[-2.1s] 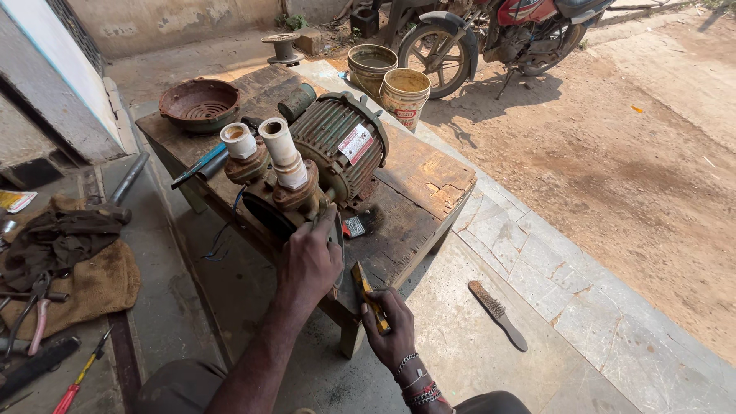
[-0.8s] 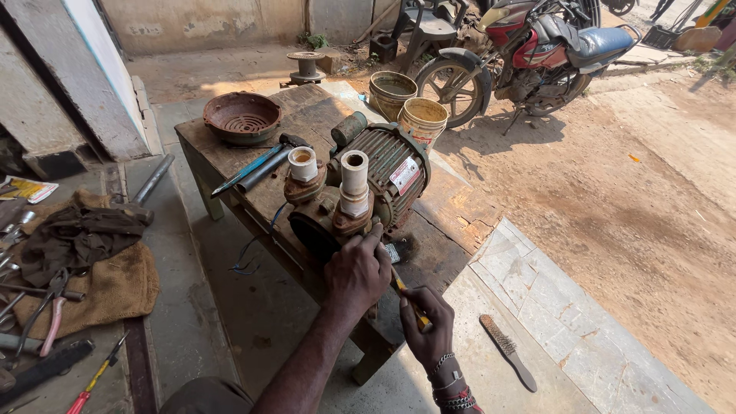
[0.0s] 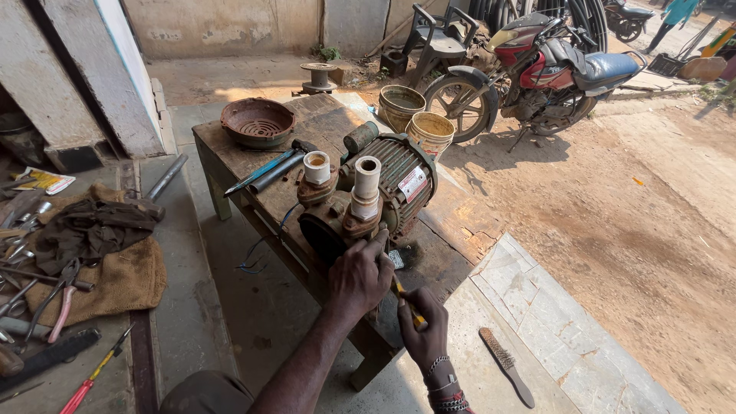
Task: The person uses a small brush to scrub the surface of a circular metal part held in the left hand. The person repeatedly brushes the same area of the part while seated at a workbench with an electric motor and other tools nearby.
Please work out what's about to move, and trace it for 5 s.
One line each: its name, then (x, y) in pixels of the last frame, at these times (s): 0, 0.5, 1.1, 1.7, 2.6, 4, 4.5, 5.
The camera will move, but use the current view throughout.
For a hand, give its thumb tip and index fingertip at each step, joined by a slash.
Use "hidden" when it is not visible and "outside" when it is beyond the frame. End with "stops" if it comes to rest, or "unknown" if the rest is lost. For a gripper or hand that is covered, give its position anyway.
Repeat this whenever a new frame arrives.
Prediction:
circular metal cover plate: (381, 276) (375, 279) (377, 285) (380, 274) (378, 273) (384, 265) stops
left hand: (384, 253)/(378, 229) (380, 261)/(375, 231) (383, 269)/(390, 242) (386, 276)/(391, 248) (385, 274)/(392, 245) (392, 263)/(392, 235) (388, 254)/(388, 230) (389, 247)/(386, 229)

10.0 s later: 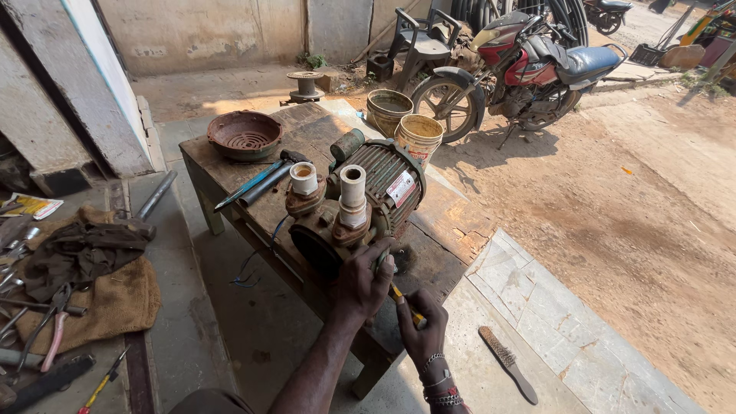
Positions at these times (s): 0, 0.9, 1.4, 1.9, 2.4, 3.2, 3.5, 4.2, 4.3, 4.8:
small yellow-handled brush: (404, 304) (401, 307) (399, 295) (403, 297) (402, 301) (412, 338) (419, 336) (429, 315) (409, 311) (402, 317)
circular metal cover plate: (379, 271) (379, 272) (379, 264) (379, 267) (379, 269) (382, 279) (389, 285) (381, 291) (379, 294) (373, 292)
left hand: (391, 263)/(387, 242) (390, 262)/(388, 241) (389, 261)/(387, 238) (389, 265)/(389, 240) (389, 259)/(385, 238) (393, 281)/(390, 246) (383, 303)/(381, 257) (383, 255)/(381, 251) (382, 256)/(380, 252) (377, 260)/(378, 255)
right hand: (404, 303)/(410, 313) (399, 306)/(404, 312) (398, 300)/(405, 306) (401, 300)/(406, 304) (399, 297)/(405, 302) (411, 347)/(414, 342) (419, 338)/(418, 334) (430, 314)/(425, 307) (409, 314)/(409, 310) (403, 316)/(404, 315)

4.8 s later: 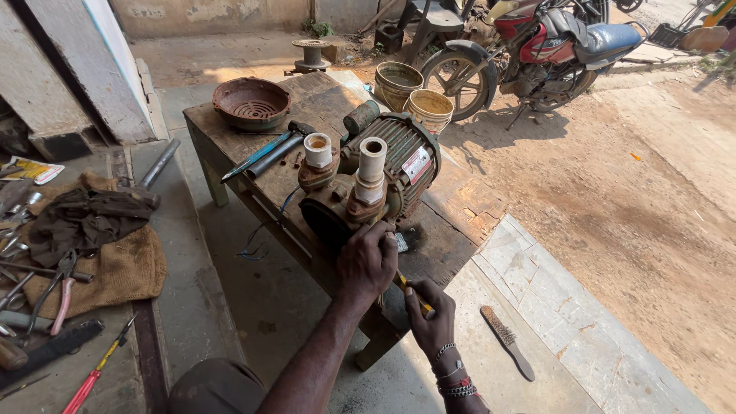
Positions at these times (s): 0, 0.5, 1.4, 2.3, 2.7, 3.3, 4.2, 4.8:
right hand: (413, 291)/(414, 291) (415, 292)/(414, 292) (410, 293)/(412, 303) (408, 291)/(411, 299) (410, 291)/(412, 297) (416, 290)/(415, 291) (405, 285)/(407, 275) (406, 283)/(409, 272)

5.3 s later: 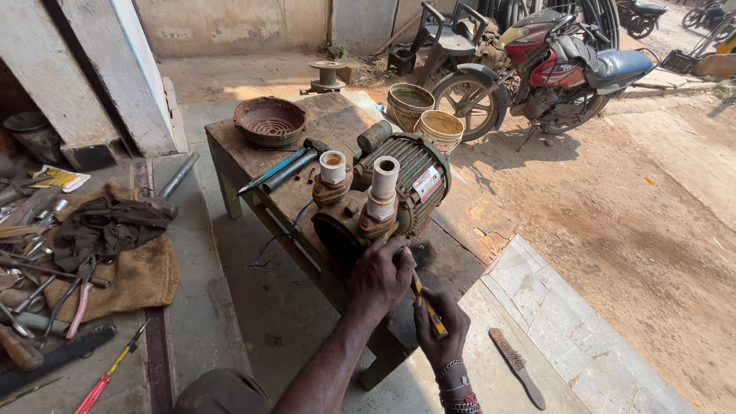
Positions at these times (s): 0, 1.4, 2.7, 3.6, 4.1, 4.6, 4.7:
right hand: (415, 295)/(418, 288) (415, 293)/(424, 292) (416, 291)/(419, 295) (413, 298)/(416, 296) (418, 297)/(419, 298) (425, 298)/(424, 300) (417, 301)/(421, 305)

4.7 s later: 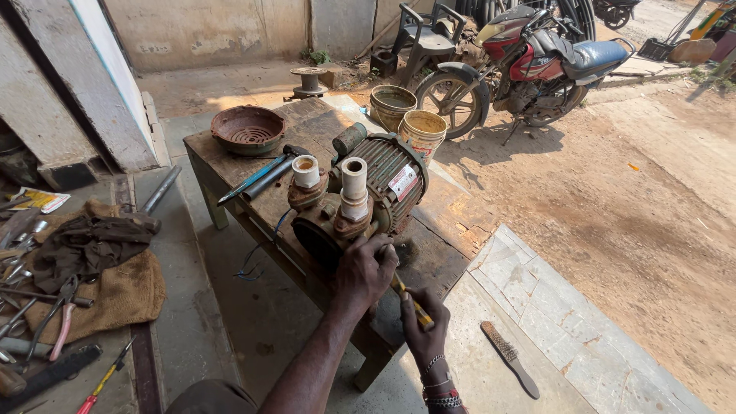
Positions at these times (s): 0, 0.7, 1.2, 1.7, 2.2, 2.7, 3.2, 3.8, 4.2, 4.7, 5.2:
small yellow-handled brush: (412, 302) (403, 311) (402, 303) (401, 296) (397, 297) (403, 293) (399, 298) (407, 321) (410, 317) (408, 296) (403, 290)
left hand: (393, 252)/(388, 244) (388, 249)/(384, 242) (386, 252)/(382, 244) (387, 252)/(383, 243) (384, 254)/(385, 243) (386, 252)/(385, 241) (388, 255)/(386, 242) (374, 293)/(369, 249) (384, 247)/(373, 220) (382, 242)/(378, 224) (378, 243)/(378, 225)
right hand: (401, 299)/(405, 303) (399, 301)/(403, 307) (401, 293)/(405, 300) (395, 290)/(400, 298) (391, 299)/(396, 298) (393, 295)/(400, 297) (391, 302)/(398, 304) (401, 329)/(409, 321) (409, 321)/(409, 312) (402, 298)/(404, 292) (395, 290)/(394, 286)

